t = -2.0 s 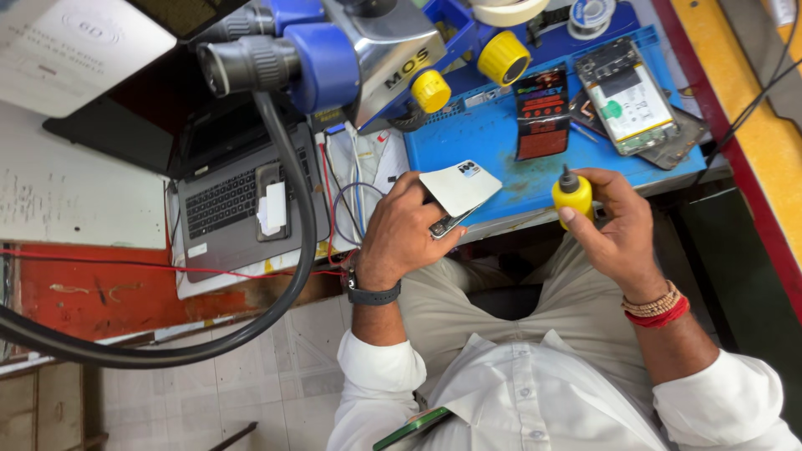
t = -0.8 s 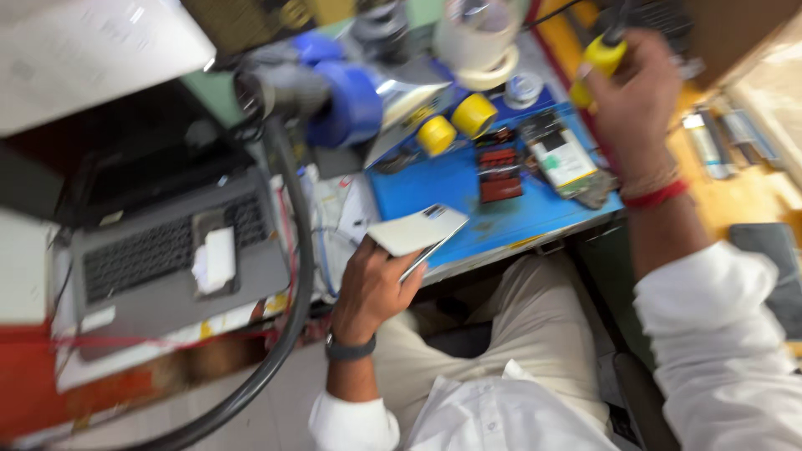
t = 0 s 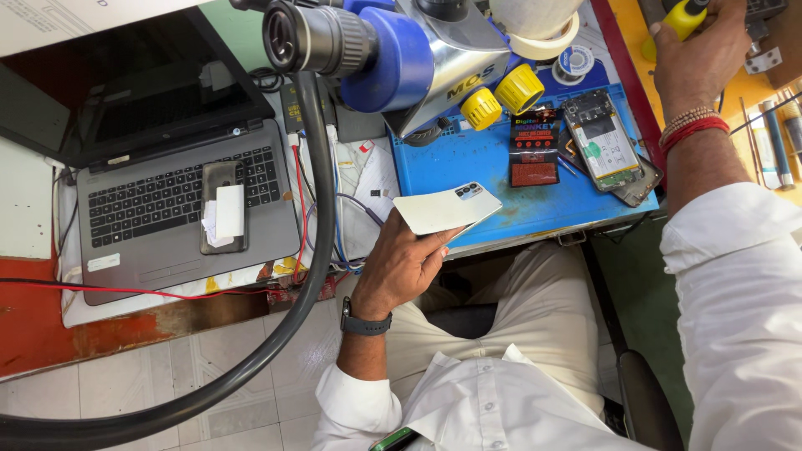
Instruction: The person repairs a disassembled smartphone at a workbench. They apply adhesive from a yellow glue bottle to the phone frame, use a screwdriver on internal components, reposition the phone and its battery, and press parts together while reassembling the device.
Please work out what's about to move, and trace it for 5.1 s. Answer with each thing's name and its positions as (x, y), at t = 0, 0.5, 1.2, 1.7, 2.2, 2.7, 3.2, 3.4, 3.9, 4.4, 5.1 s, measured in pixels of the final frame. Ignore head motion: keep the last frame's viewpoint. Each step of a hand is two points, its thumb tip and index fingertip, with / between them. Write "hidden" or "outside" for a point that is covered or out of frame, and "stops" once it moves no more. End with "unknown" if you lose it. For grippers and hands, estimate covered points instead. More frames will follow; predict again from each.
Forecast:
yellow squeeze bottle: (677, 25) (658, 35) (607, 36) (598, 16) (655, 16) (664, 9) (653, 34) stops
left hand: (442, 250)/(463, 219) (443, 256)/(471, 223) (443, 255)/(463, 227) (444, 253)/(458, 232) (445, 256)/(455, 234) (441, 246)/(467, 214) (439, 247)/(470, 220) (441, 250)/(470, 225) (442, 252)/(454, 218) stops
right hand: (658, 26)/(702, 6) (681, 23)/outside (605, 65)/(615, 26) (599, 30)/(614, 18) (642, 24)/outside (654, 15)/outside (477, 231)/(481, 209) (471, 232)/(474, 216) (484, 230)/(474, 209) (477, 231)/(469, 214) (471, 230)/(475, 234)

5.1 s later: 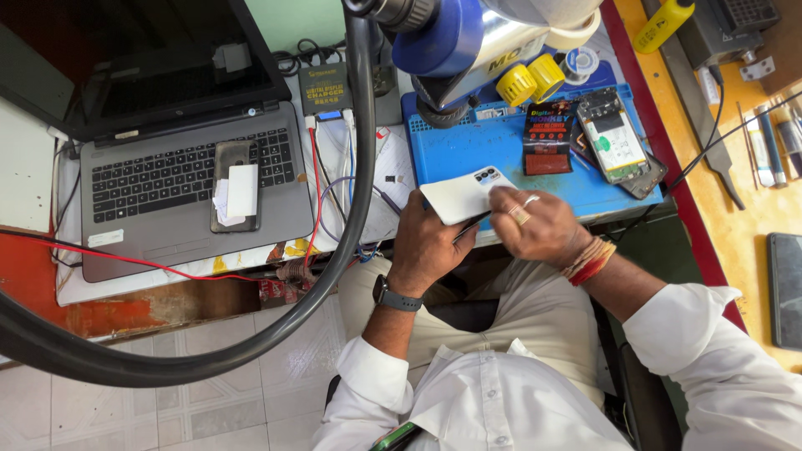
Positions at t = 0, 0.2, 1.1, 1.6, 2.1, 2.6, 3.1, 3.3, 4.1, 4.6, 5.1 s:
opened phone with black battery: (469, 219) (471, 218) (476, 208) (469, 205) (472, 203) (475, 203) (474, 204) (471, 207) (469, 214) (467, 215) (462, 219)
white phone back cover with black inside: (467, 195) (466, 192) (484, 178) (488, 182) (489, 179) (495, 176) (506, 167) (511, 161) (526, 147) (532, 142) (531, 142)
left hand: (474, 225)/(475, 205) (473, 226)/(475, 203) (488, 219)/(474, 200) (503, 212)/(470, 175) (508, 214)/(475, 177) (512, 214)/(471, 175) (511, 214)/(469, 176) (507, 217)/(467, 180) (502, 224)/(457, 190) (502, 226)/(454, 193) (497, 232)/(445, 201)
right hand: (496, 210)/(501, 213) (514, 187)/(517, 177) (502, 205)/(497, 189) (506, 208)/(504, 189) (509, 206)/(508, 192) (510, 198)/(518, 201) (512, 188)/(525, 199) (515, 184)/(527, 197) (527, 172)/(533, 193) (533, 169)/(535, 188) (532, 165)/(522, 180)

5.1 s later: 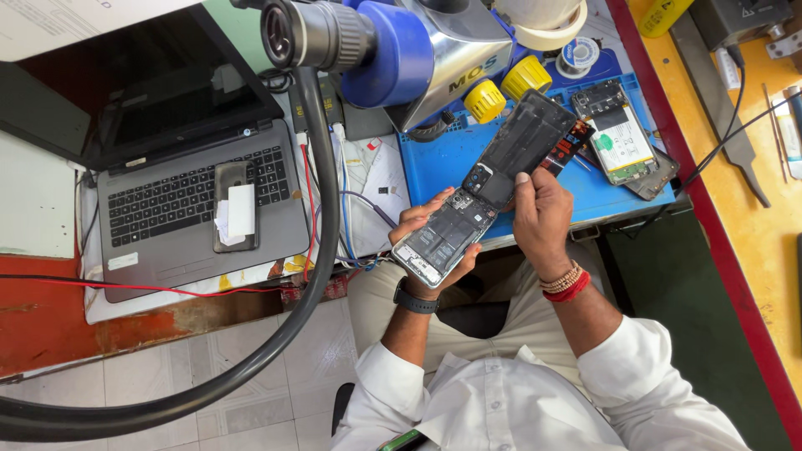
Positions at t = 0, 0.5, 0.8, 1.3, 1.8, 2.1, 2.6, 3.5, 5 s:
opened phone with black battery: (445, 236) (434, 216) (435, 205) (424, 198) (421, 197) (418, 193) (404, 259) (397, 291) (340, 305)
white phone back cover with black inside: (519, 148) (537, 169) (547, 173) (539, 179) (587, 158) (595, 156) (531, 193) (463, 176) (358, 222)
left hand: (482, 247)/(425, 219) (453, 218)/(411, 172) (418, 199)/(421, 158) (386, 197)/(413, 169) (383, 195)/(413, 169) (396, 186)/(404, 161) (388, 253)/(396, 222) (367, 274)/(397, 240) (313, 300)/(346, 260)
right hand: (521, 172)/(512, 188) (516, 184)/(516, 164) (509, 176)/(516, 165) (513, 176)/(515, 164) (556, 154)/(562, 142) (560, 149)/(569, 140) (513, 205)/(517, 190) (469, 180)/(476, 151) (409, 179)/(408, 172)

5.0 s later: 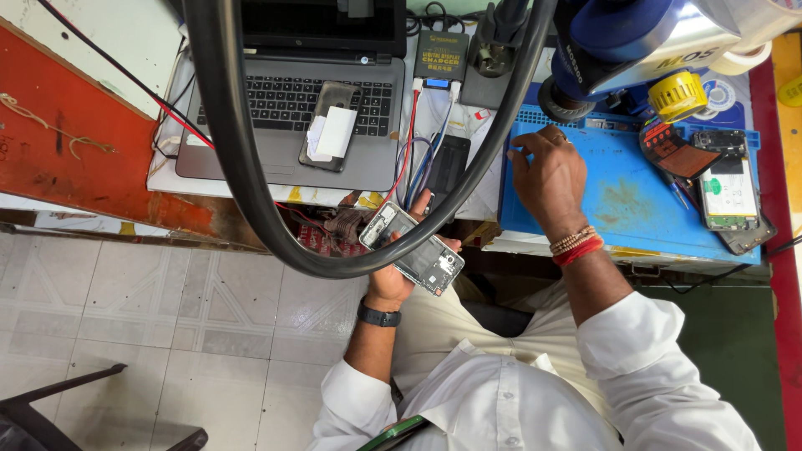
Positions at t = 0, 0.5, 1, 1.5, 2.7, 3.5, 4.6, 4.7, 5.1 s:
opened phone with black battery: (412, 248) (448, 244) (477, 241) (428, 263) (585, 196) stops
red and black printed card: (677, 150) (677, 150) (677, 150) (677, 150) (677, 150) (677, 150) outside outside outside
left hand: (391, 233)/(428, 209) (426, 234)/(452, 204) (467, 231)/(482, 206) (409, 259)/(426, 232) (465, 256)/(465, 269) (460, 313)/(441, 301) (466, 314)/(465, 303) (460, 310)/(466, 301) (433, 301)/(428, 286)
right hand: (514, 153)/(516, 145) (540, 240)/(533, 228) (540, 252)/(544, 247) (478, 178)/(478, 174) (636, 190)/(636, 182) (734, 216)/outside outside outside (779, 277)/(780, 271)

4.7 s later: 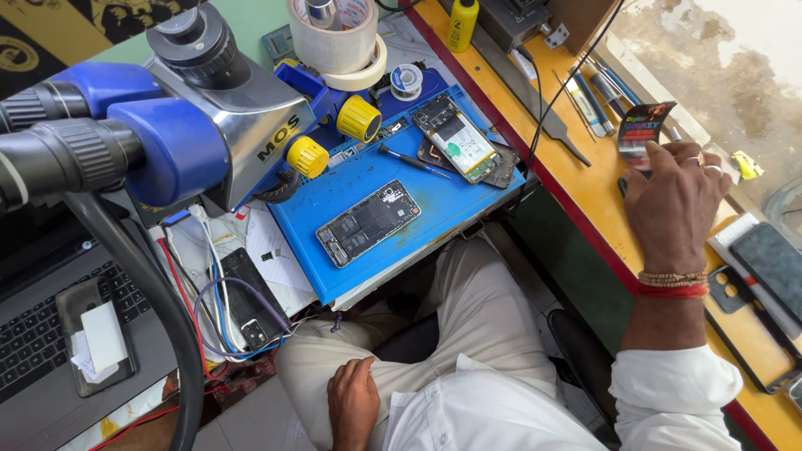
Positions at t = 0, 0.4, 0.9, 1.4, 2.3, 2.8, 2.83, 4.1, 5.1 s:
opened phone with white battery: (456, 137) (456, 137) (456, 137) (456, 137) (455, 131) (450, 124) (449, 125) (402, 291) (354, 309)
left hand: (371, 372)/(370, 360) (346, 380)/(334, 370) (368, 372)/(326, 360) (365, 369)/(327, 359) (363, 369)/(329, 359) (366, 368)/(330, 359) (366, 367)/(330, 358) (375, 307)/(402, 245) (331, 381)/(363, 253)
right hand: (637, 176)/(648, 156) (530, 198)/(525, 195) (524, 169)/(527, 161) (452, 158)/(494, 96) (465, 137)/(474, 104) (445, 151)/(478, 93) (445, 150)/(479, 90) (449, 314)/(461, 263) (450, 311)/(462, 305)

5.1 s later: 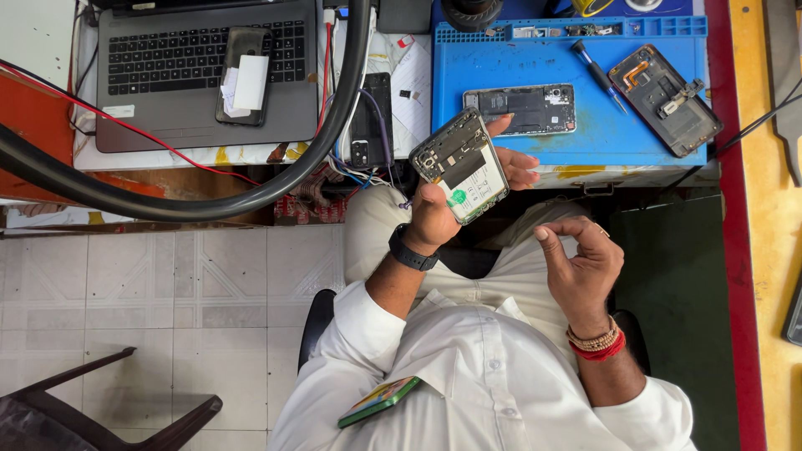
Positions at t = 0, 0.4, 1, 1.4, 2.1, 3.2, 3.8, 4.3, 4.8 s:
opened phone with white battery: (460, 167) (458, 163) (460, 153) (465, 158) (465, 195) (486, 200) (473, 193) (454, 177) (467, 181)
left hand: (424, 195)/(504, 117) (420, 188)/(501, 113) (399, 129)/(486, 104) (411, 134)/(492, 110) (427, 181)/(496, 150) (457, 190)/(518, 163) (433, 177)/(504, 153) (398, 164)/(483, 133) (407, 161)/(500, 138)
right hand: (536, 227)/(551, 230) (532, 223)/(547, 225) (527, 222)/(543, 224) (523, 205)/(521, 199) (514, 240)/(514, 241) (514, 243)/(528, 248) (518, 244)/(537, 258) (536, 246)/(545, 250) (579, 230)/(581, 231)

